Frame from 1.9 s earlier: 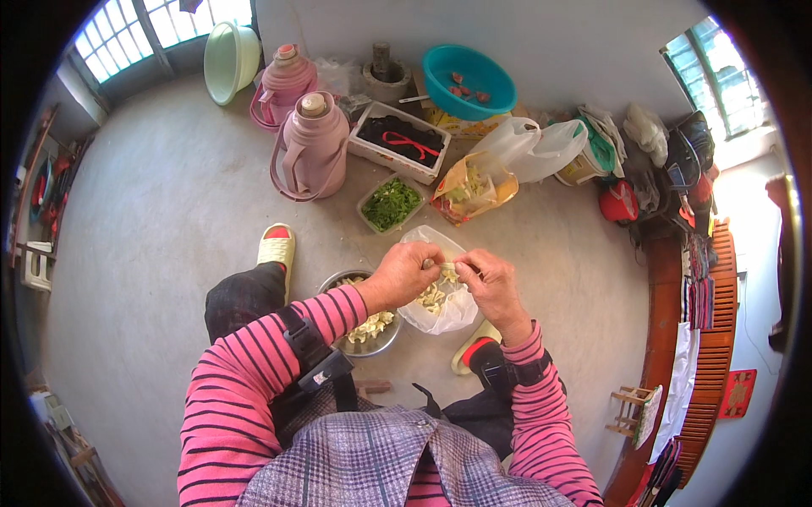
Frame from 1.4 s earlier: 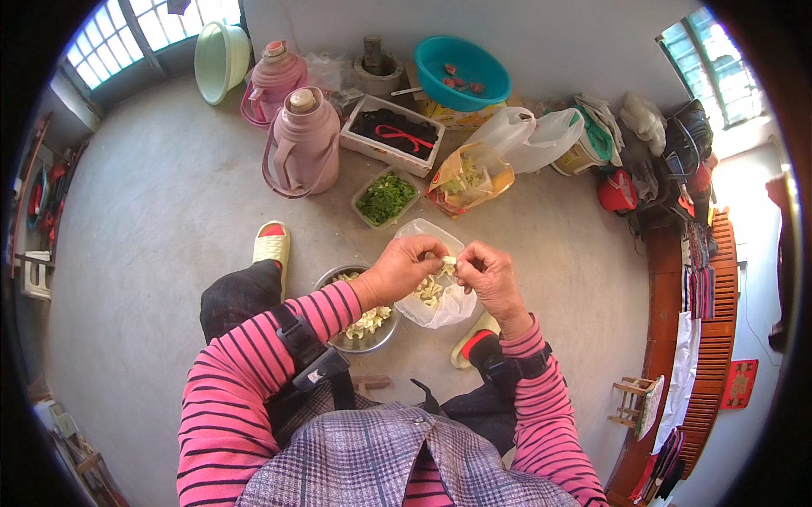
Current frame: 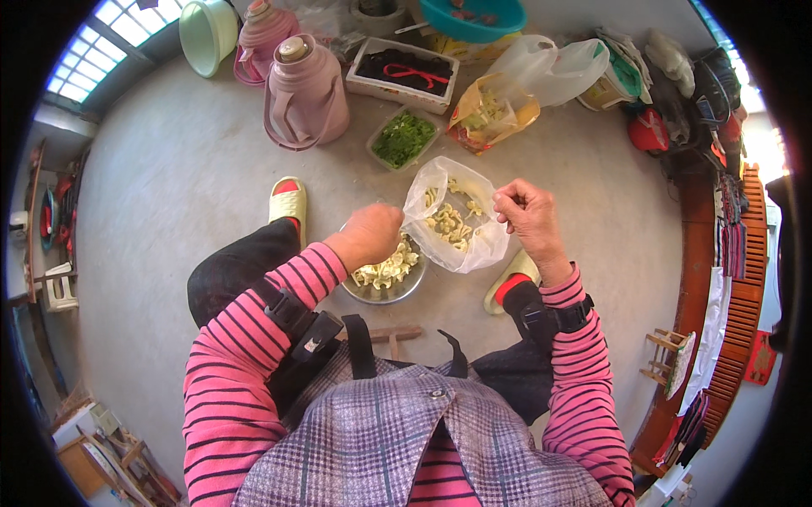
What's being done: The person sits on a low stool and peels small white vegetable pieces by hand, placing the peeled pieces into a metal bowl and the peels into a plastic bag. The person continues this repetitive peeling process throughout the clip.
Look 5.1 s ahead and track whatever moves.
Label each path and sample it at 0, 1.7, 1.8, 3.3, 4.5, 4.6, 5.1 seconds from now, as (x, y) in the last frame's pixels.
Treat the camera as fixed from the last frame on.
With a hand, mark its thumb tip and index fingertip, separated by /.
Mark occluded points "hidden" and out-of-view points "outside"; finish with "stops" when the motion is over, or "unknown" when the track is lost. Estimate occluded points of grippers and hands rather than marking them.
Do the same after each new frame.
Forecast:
translucent white plastic bag of vegetable pieces: (454, 217) (470, 184) (471, 184) (461, 209) stops
left hand: (390, 236)/(389, 233) (394, 252)/(395, 237) (390, 252)/(395, 238) (396, 263)/(394, 244) (449, 203)/(446, 176) (450, 209)/(453, 200) (455, 203)/(458, 209)
right hand: (497, 195)/(498, 203) (476, 215)/(471, 213) (478, 214)/(472, 211) (468, 221)/(467, 209) (501, 207)/(479, 206) (498, 209)/(476, 204) (486, 211)/(482, 196)

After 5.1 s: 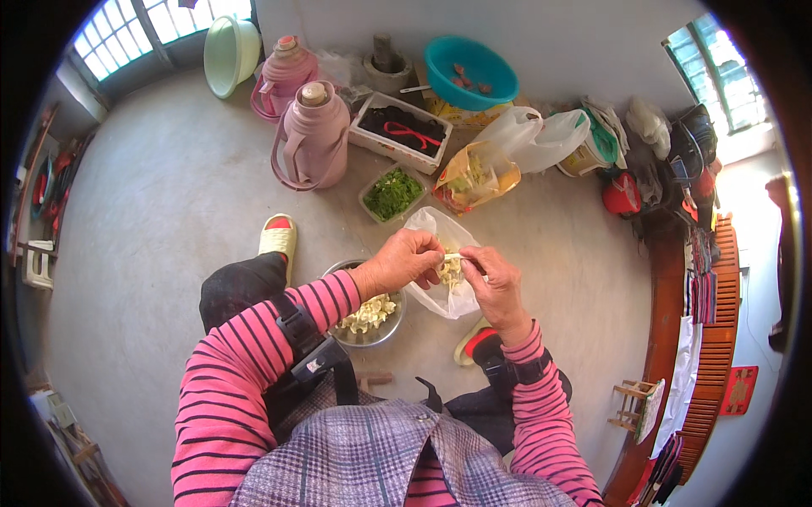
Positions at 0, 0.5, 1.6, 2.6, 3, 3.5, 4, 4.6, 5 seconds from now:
left hand: (440, 256)/(442, 262) (437, 253)/(441, 267) (436, 276)/(430, 280) (441, 264)/(435, 280) (444, 260)/(444, 275) (446, 249)/(447, 263) (446, 253)/(444, 256) (444, 246)/(452, 251) (439, 244)/(451, 252)
right hand: (467, 264)/(464, 251) (463, 267)/(461, 261) (444, 285)/(448, 281) (449, 274)/(454, 275) (453, 270)/(456, 271) (458, 264)/(459, 253) (460, 261)/(458, 251) (467, 255)/(457, 250) (468, 253)/(459, 252)

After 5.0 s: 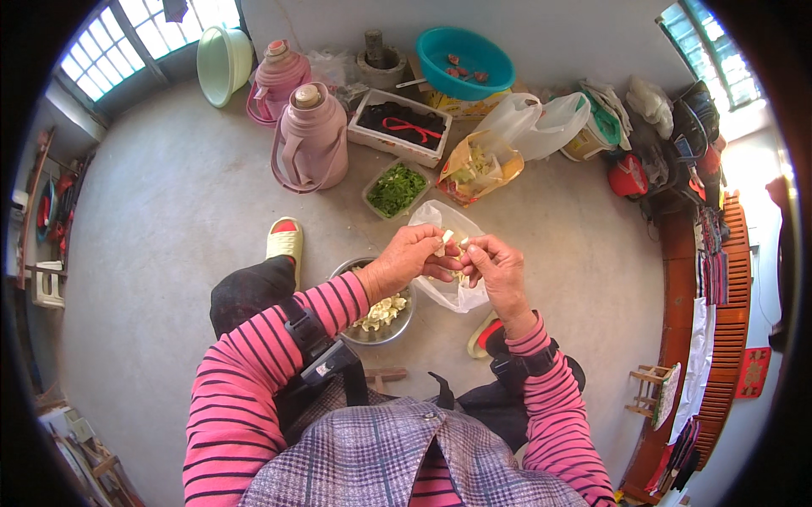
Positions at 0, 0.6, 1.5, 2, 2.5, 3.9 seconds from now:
left hand: (443, 237)/(455, 245) (437, 247)/(438, 251) (381, 279)/(379, 282) (360, 291)/(356, 284) (390, 286)/(383, 277) (398, 325)/(397, 307)
right hand: (472, 246)/(464, 245) (465, 251)/(460, 252) (463, 262)/(462, 263) (447, 266)/(447, 267) (469, 233)/(469, 234) (460, 274)/(460, 268)

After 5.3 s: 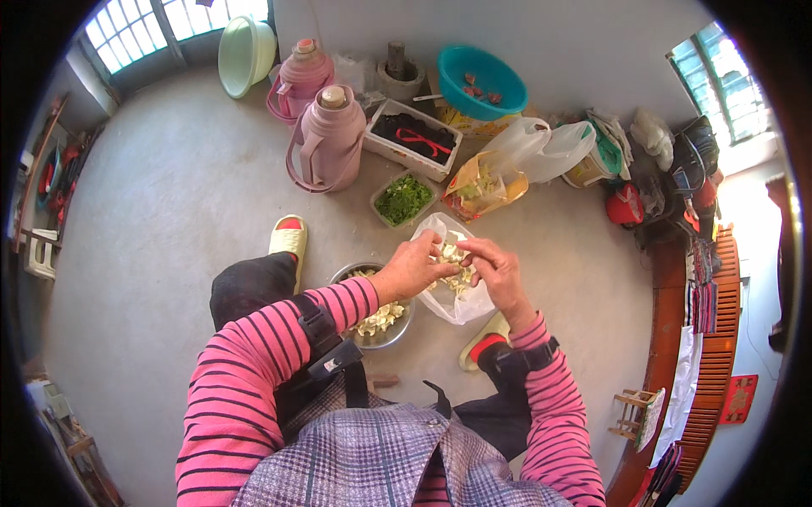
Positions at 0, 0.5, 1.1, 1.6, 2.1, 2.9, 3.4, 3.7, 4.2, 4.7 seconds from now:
white vegetable floret: (454, 256) (459, 250) (464, 256) (464, 255) (455, 265) (449, 281) (445, 289) (444, 290) (444, 291) (450, 278)
left hand: (453, 268)/(436, 244) (455, 257)/(459, 256) (455, 249)/(464, 254) (458, 262)/(458, 259) (454, 262)/(456, 264) (453, 274)/(448, 281) (457, 276)/(453, 284) (457, 277)/(454, 287) (457, 279)/(454, 288) (458, 263)/(463, 270)
right hand: (477, 260)/(459, 248) (482, 258)/(479, 237) (475, 257)/(474, 256) (474, 258)/(477, 253) (461, 272)/(463, 262) (457, 283)/(463, 281) (457, 283)/(464, 286) (457, 283)/(463, 288) (461, 284)/(460, 299) (479, 268)/(468, 280)

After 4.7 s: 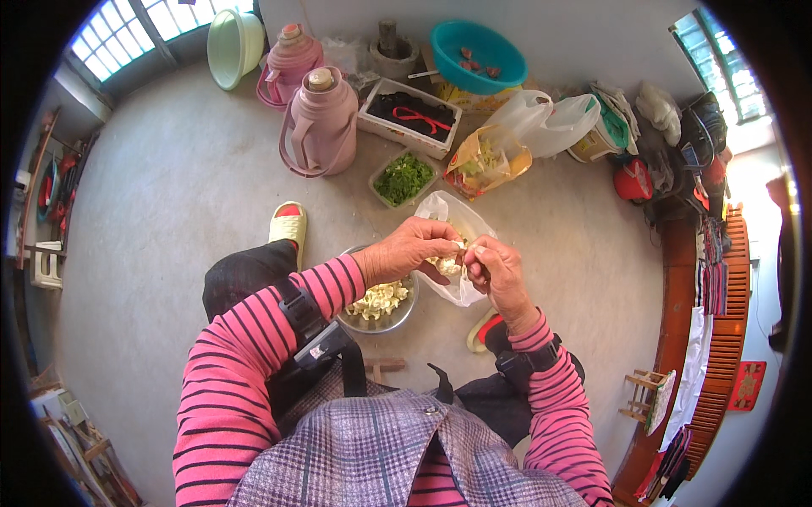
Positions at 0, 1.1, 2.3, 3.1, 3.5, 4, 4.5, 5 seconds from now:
white vegetable floret: (449, 260) (450, 248) (449, 243) (456, 229) (457, 227) (455, 235) (464, 235) (462, 237)
left hand: (457, 244)/(462, 251) (449, 239)/(460, 238) (445, 247)/(460, 225) (455, 236)/(463, 228) (453, 228)/(461, 216) (454, 239)/(461, 220) (465, 248)/(466, 235) (462, 254)/(461, 237)
right hand: (480, 249)/(468, 261) (468, 249)/(465, 244) (471, 246)/(464, 241) (533, 143)/(534, 132) (504, 197)/(497, 193) (461, 245)/(459, 232) (473, 236)/(472, 240) (468, 244)/(472, 244)

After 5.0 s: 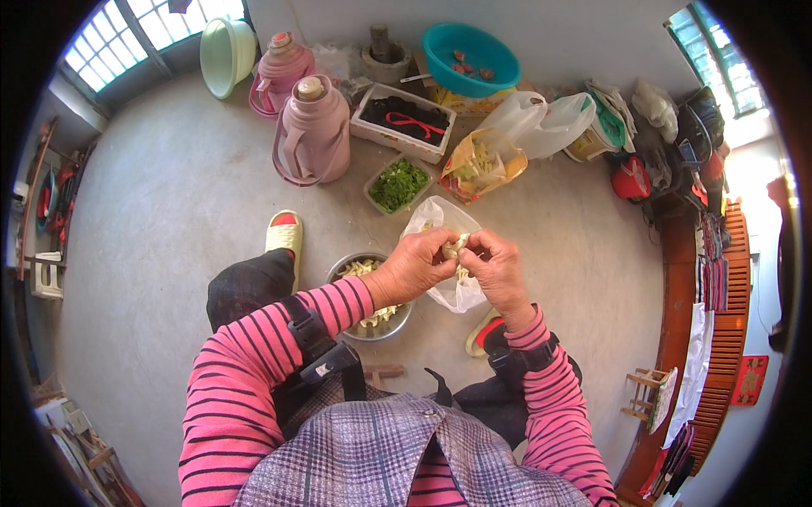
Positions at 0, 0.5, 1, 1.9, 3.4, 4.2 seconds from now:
white vegetable floret: (455, 246) (457, 247) (456, 245) (455, 241) (450, 245) (436, 250)
left hand: (455, 263)/(455, 246) (458, 264)/(456, 254) (456, 258)/(459, 255) (452, 250)/(454, 247) (438, 243)/(452, 247) (429, 250)/(434, 251)

